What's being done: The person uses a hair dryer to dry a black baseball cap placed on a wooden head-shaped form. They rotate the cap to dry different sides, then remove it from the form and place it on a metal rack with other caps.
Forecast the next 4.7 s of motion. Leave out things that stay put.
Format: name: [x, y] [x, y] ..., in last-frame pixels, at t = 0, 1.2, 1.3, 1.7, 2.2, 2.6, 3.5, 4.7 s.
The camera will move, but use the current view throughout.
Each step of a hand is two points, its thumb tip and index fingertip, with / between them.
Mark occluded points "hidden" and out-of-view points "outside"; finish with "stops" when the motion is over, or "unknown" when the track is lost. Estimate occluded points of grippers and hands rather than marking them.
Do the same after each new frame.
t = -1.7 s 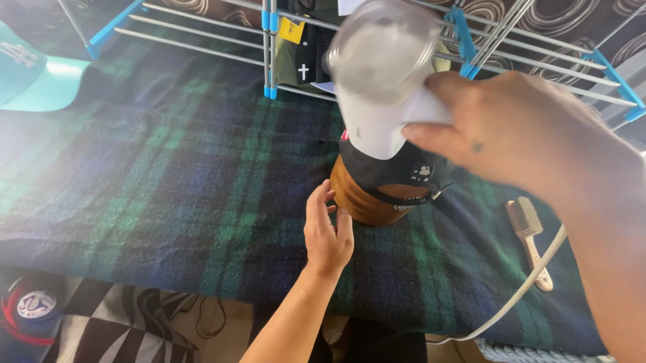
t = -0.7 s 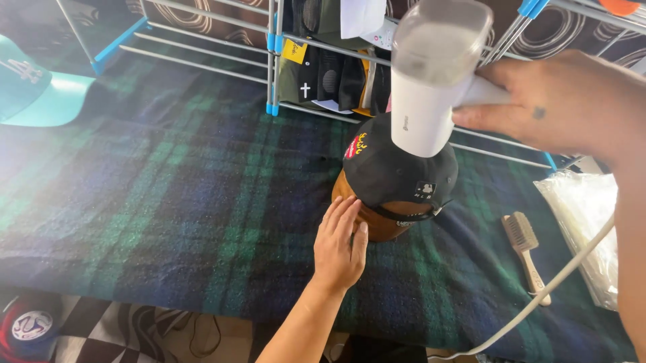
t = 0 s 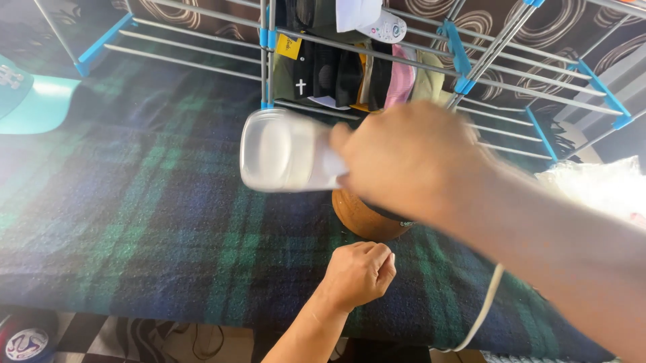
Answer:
white handheld steamer-style dryer: [298, 153] [530, 109] [518, 124] [506, 183] [489, 174] [486, 177] [538, 204] [538, 204]
black baseball cap with gold NY logo: [404, 166] [404, 166] [404, 166] [404, 166] [404, 166] [407, 160] [498, 172] [443, 257]
left hand: [388, 254]/[376, 269] [395, 242]/[391, 209] [393, 241]/[391, 209] [393, 239]/[390, 208] [332, 173]/[320, 165] [366, 125]/[366, 126] [393, 145]/[381, 150] [375, 282]/[348, 200]
right hand: [361, 165]/[366, 153] [526, 134]/[517, 149] [518, 145]/[508, 161] [510, 199]/[496, 205] [491, 182]/[481, 201] [492, 189]/[486, 210] [518, 238]/[500, 230] [494, 253]/[505, 194]

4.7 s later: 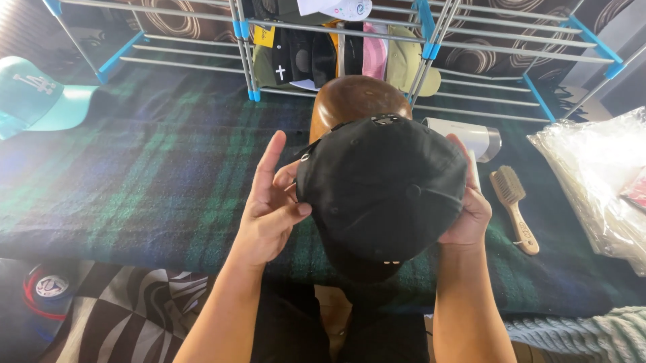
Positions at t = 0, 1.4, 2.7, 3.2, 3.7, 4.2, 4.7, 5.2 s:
black baseball cap with gold NY logo: [382, 194] [394, 216] [448, 113] [396, 197] [408, 206] [417, 207] [453, 167] [442, 155]
left hand: [310, 211]/[281, 140] [336, 237]/[349, 214] [326, 85]/[335, 81] [344, 209]/[349, 202] [334, 185]/[322, 207] [357, 150]/[379, 146] [390, 188]/[397, 175] [387, 167]/[395, 167]
right hand: [450, 199]/[459, 141] [463, 215]/[437, 208] [457, 187]/[446, 193] [495, 231]/[453, 202] [489, 247]/[468, 217] [496, 239]/[482, 213] [534, 190]/[520, 175] [512, 200]/[509, 166]

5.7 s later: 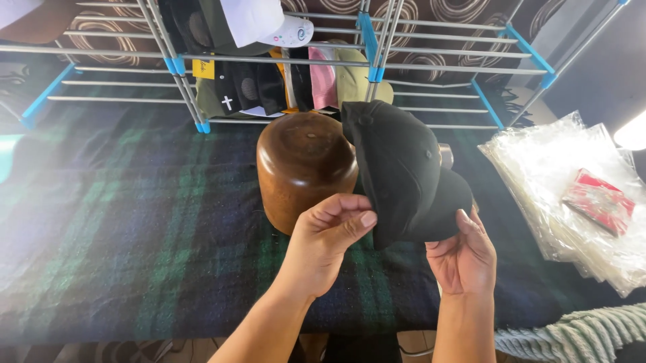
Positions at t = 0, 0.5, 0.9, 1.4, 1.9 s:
black baseball cap with gold NY logo: [404, 174] [399, 167] [394, 174] [398, 186] [385, 208]
left hand: [370, 218]/[373, 205] [342, 207]/[349, 207] [349, 215]/[347, 226] [350, 216]/[341, 213] [331, 175]/[345, 167]
right hand: [461, 213]/[458, 192] [457, 211]/[454, 189] [451, 212]/[448, 180] [460, 216]/[461, 186] [459, 228]/[464, 197]

